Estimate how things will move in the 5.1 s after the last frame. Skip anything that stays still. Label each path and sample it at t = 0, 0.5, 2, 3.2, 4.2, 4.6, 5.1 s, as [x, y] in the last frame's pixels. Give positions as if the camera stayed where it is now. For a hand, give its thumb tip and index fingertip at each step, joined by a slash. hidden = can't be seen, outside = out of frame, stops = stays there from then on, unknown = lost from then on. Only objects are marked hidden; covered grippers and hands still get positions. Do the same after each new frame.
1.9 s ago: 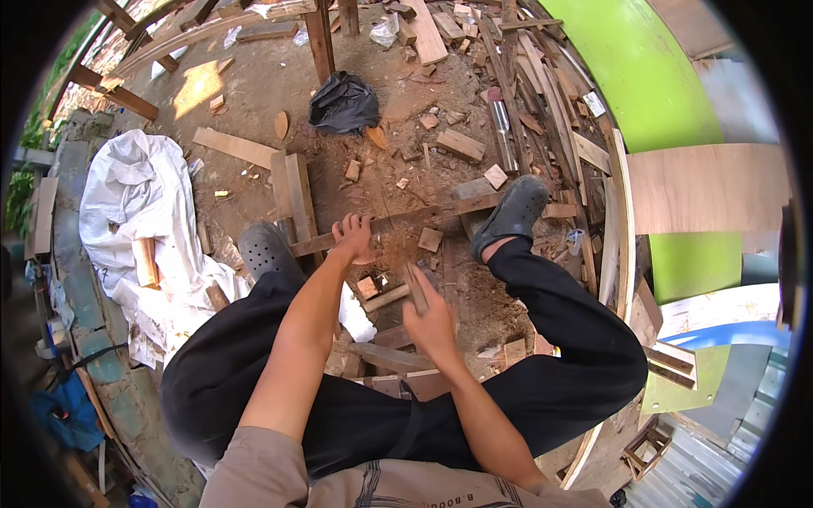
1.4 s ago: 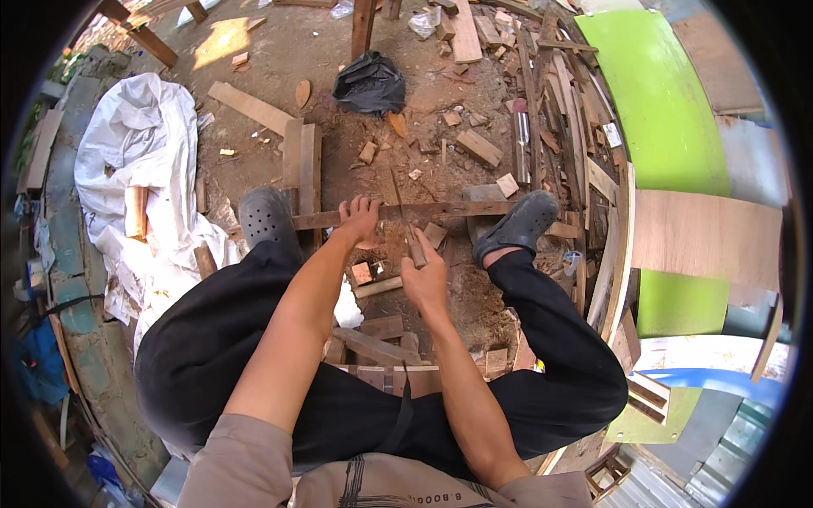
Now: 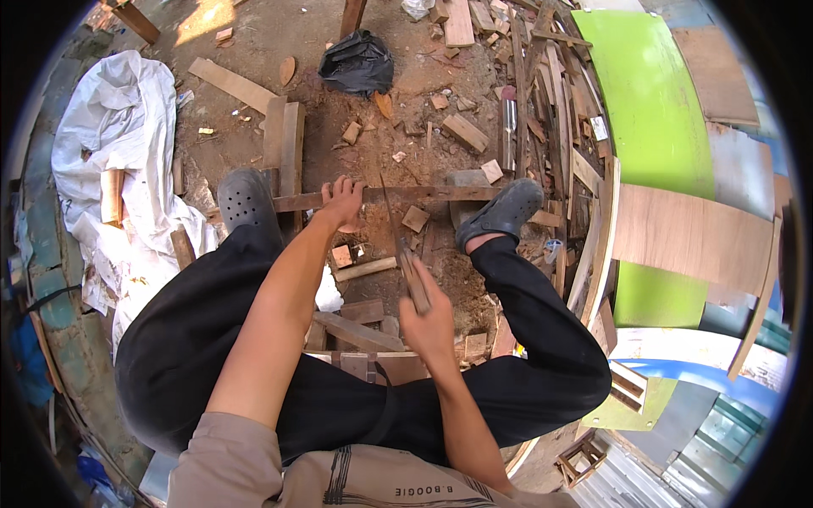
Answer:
hand saw with wooden handle: [401, 249] [391, 214] [397, 230] [441, 339] [445, 285] stops
long wooden plank with shiny metal edge: [386, 196] [387, 198] [403, 200] [402, 206] [391, 204] stops
left hand: [361, 232]/[360, 188] [360, 229]/[358, 186] [355, 229]/[357, 185] [366, 223]/[353, 181] [378, 285]/[402, 265] [362, 291]/[373, 271] [368, 215]/[343, 190]
right hand: [406, 297]/[414, 261] [400, 262]/[406, 231] [394, 270]/[405, 237] [451, 409]/[469, 365] [447, 355]/[478, 308] [443, 347]/[475, 303] [446, 346]/[471, 306]

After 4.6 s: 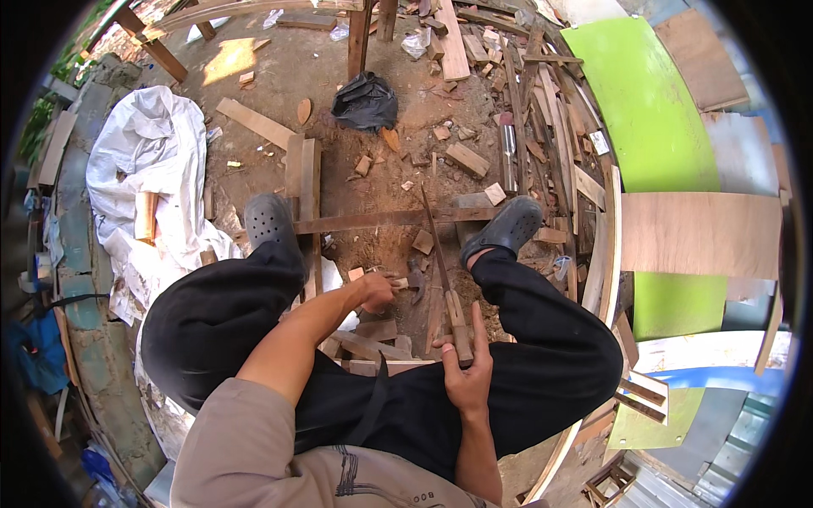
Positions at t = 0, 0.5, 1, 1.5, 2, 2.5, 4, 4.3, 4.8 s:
hand saw with wooden handle: [446, 282] [447, 286] [435, 288] [436, 289] [417, 280] [408, 260] [438, 259] [438, 271] [417, 271]
left hand: [381, 310]/[392, 293] [385, 238]/[363, 216] [378, 243]/[367, 216] [379, 243]/[371, 217] [381, 242]/[371, 220] [379, 242]/[370, 220] [386, 242]/[379, 211] [399, 243]/[397, 213] [384, 219]/[372, 219]
right hand: [446, 345]/[475, 304] [449, 346]/[473, 308] [440, 348]/[460, 314] [439, 347]/[456, 317] [421, 327]/[439, 294] [406, 300]/[420, 274] [434, 316]/[456, 283] [436, 328]/[459, 295] [415, 326]/[435, 292]

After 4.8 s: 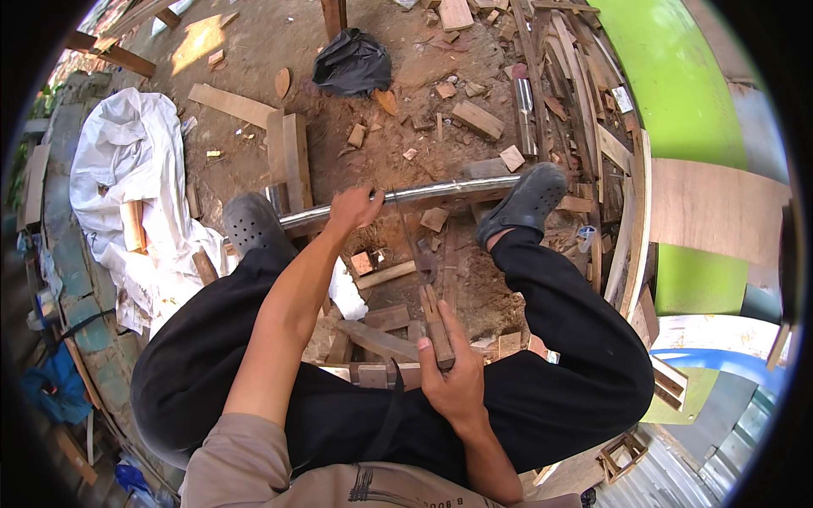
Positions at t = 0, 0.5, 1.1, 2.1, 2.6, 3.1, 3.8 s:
hand saw with wooden handle: [420, 277] [409, 251] [410, 239] [408, 246] [408, 226] [416, 266] [415, 273]
right hand: [422, 344]/[444, 301] [410, 298]/[427, 263] [402, 290]/[418, 254] [407, 297]/[420, 263] [403, 263]/[419, 232] [415, 314]/[431, 271] [418, 317]/[432, 281]

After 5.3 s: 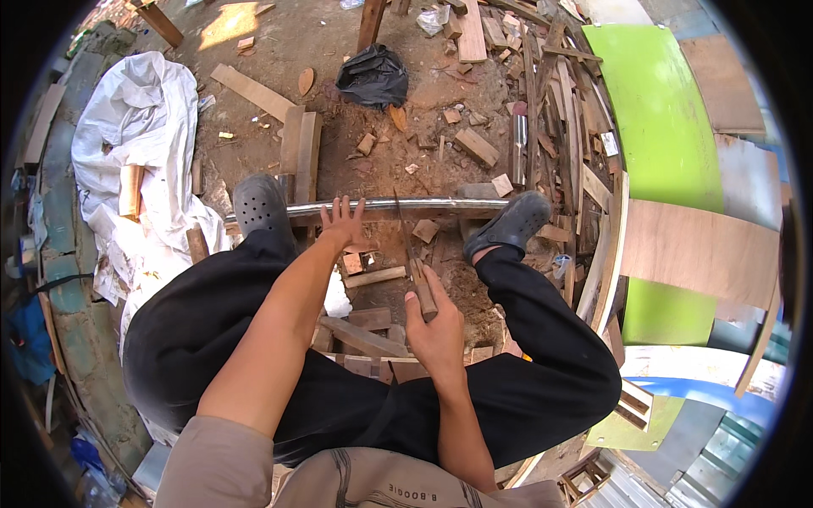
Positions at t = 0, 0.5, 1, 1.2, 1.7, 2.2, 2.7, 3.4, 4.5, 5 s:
hand saw with wooden handle: [410, 254] [414, 230] [409, 235] [413, 243] [407, 221] [417, 278] [410, 226] [410, 221] [409, 234] [425, 287]
right hand: [412, 294]/[426, 265] [416, 259]/[430, 233] [413, 269]/[426, 244] [414, 276]/[428, 249] [409, 252]/[420, 230] [419, 312]/[432, 280] [411, 252]/[425, 228] [414, 266]/[425, 241] [412, 265]/[424, 241] [428, 341]/[446, 302]

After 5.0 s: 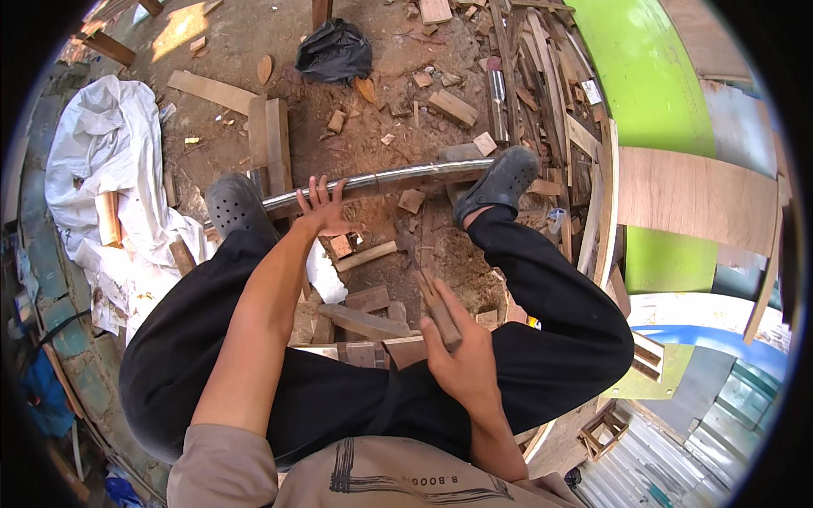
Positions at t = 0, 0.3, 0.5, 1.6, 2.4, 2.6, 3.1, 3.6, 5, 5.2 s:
hand saw with wooden handle: [415, 264] [469, 257] [461, 249] [407, 251] [390, 211] [390, 214] [390, 219] [400, 242] [387, 190] [406, 260]
left hand: [365, 234]/[340, 182] [370, 211]/[342, 181] [378, 198]/[363, 169] [362, 202]/[344, 187] [363, 201]/[343, 184] [361, 203]/[345, 184] [363, 207]/[346, 190] [361, 199]/[345, 186] [366, 212]/[351, 192] [367, 213]/[349, 194]
right hand: [426, 321]/[440, 277] [471, 325]/[493, 281] [458, 322]/[483, 271] [414, 315]/[433, 277] [394, 258]/[408, 226] [399, 261]/[411, 232] [399, 262]/[411, 229] [407, 287]/[418, 252] [395, 242]/[406, 217] [416, 314]/[426, 283]

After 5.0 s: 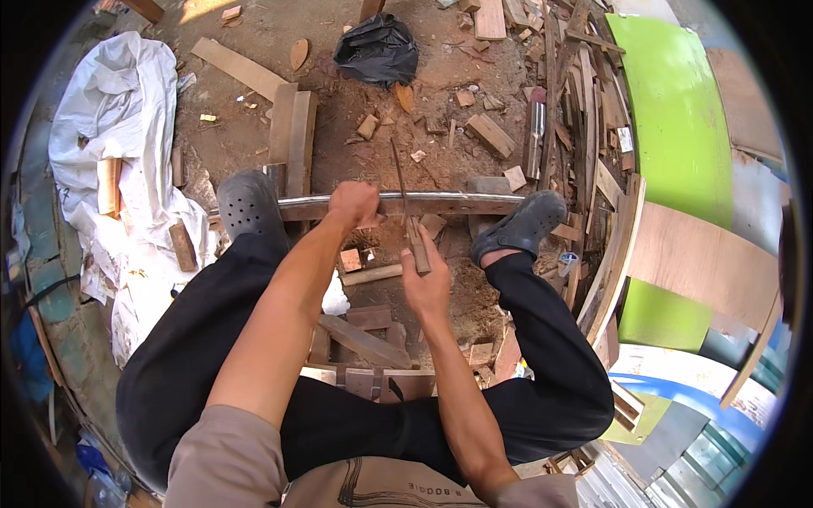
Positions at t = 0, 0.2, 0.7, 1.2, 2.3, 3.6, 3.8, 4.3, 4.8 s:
hand saw with wooden handle: [408, 213] [418, 292] [420, 273] [412, 222] [414, 223] [408, 245] [421, 279] [414, 233] [409, 222]
left hand: [378, 224]/[365, 199] [379, 225]/[362, 201] [378, 214]/[364, 191] [379, 216]/[365, 192] [376, 219]/[365, 195] [370, 206]/[355, 184] [376, 214]/[364, 191] stops
right hand: [408, 271]/[423, 244] [421, 350]/[436, 318] [426, 327]/[439, 291] [416, 269]/[431, 240] [417, 286]/[427, 247] [409, 293]/[421, 252] [425, 336]/[437, 295] [419, 287]/[429, 249] [417, 280]/[425, 241]

